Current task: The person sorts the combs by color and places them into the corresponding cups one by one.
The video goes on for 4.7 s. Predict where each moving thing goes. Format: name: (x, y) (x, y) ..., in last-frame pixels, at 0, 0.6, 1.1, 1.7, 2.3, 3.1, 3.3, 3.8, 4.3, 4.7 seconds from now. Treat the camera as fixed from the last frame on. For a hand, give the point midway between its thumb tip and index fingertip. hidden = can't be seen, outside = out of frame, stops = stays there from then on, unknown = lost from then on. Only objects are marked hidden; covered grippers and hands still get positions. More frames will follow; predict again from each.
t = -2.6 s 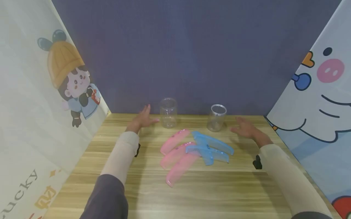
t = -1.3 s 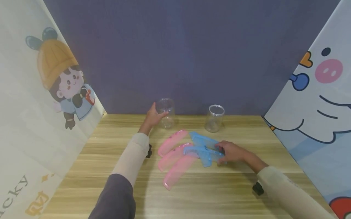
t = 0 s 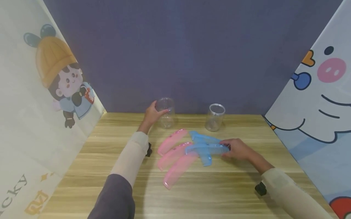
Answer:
blue plastic comb: (207, 148) (206, 144) (206, 135) (201, 117) (195, 104) (185, 100) (180, 101) (167, 111) stops
right hand: (223, 150) (223, 144) (222, 136) (218, 117) (211, 105) (198, 94) (195, 93) (198, 97) (206, 108) (211, 121)

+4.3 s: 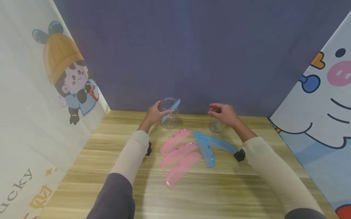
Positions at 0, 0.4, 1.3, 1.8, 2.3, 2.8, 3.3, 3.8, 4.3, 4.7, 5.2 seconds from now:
blue plastic comb: (217, 142) (217, 142) (217, 142) (214, 142) (214, 141) (215, 140) (215, 138) (215, 137) (214, 135) (213, 131) (211, 127)
right hand: (211, 109) (216, 122) (228, 140) (228, 147) (228, 149) (229, 145) (231, 142) (232, 138) (230, 137) (230, 133) (228, 128)

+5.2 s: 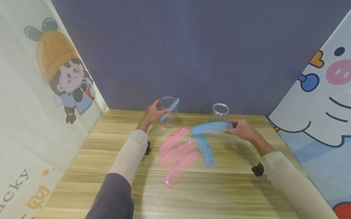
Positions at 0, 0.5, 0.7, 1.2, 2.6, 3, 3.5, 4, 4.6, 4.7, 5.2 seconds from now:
blue plastic comb: (212, 127) (209, 119) (207, 114) (201, 99) (172, 107) stops
right hand: (227, 127) (224, 118) (223, 113) (218, 98) (195, 84) (200, 92) (205, 105) (210, 118) (211, 138) (211, 142) (210, 153)

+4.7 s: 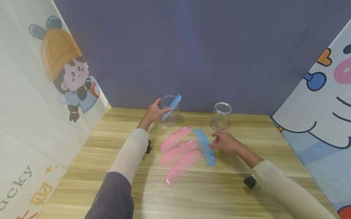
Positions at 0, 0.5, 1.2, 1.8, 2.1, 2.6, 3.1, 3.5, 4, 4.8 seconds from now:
blue plastic comb: (206, 147) (205, 146) (205, 141) (211, 138) (213, 138) (213, 135) (213, 131) (213, 130) (215, 126) (213, 109)
right hand: (213, 142) (211, 153) (217, 157) (225, 152) (226, 150) (227, 144) (227, 137) (228, 134) (230, 128) (231, 112)

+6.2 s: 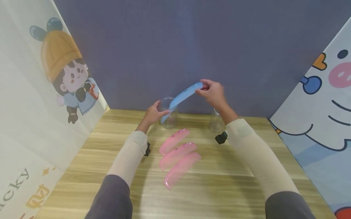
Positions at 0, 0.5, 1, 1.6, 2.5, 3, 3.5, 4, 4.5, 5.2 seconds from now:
blue plastic comb: (185, 94) (173, 107) stops
left hand: (166, 105) (165, 105) (166, 105) (165, 106) (164, 132) (168, 140) (169, 148) (167, 148) (164, 144) (159, 141)
right hand: (200, 85) (196, 85) (206, 90) (219, 97) (227, 112) stops

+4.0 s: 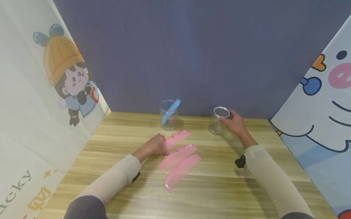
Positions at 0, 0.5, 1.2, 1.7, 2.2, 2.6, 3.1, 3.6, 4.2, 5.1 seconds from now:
pink plastic comb: (175, 141) (176, 138) (176, 137) (176, 133) (177, 131) (178, 131) (181, 129) (187, 119) (199, 108) (214, 108)
left hand: (167, 150) (164, 146) (159, 142) (163, 136) (166, 132) (167, 131) (171, 127) (175, 118) (188, 106) (203, 101)

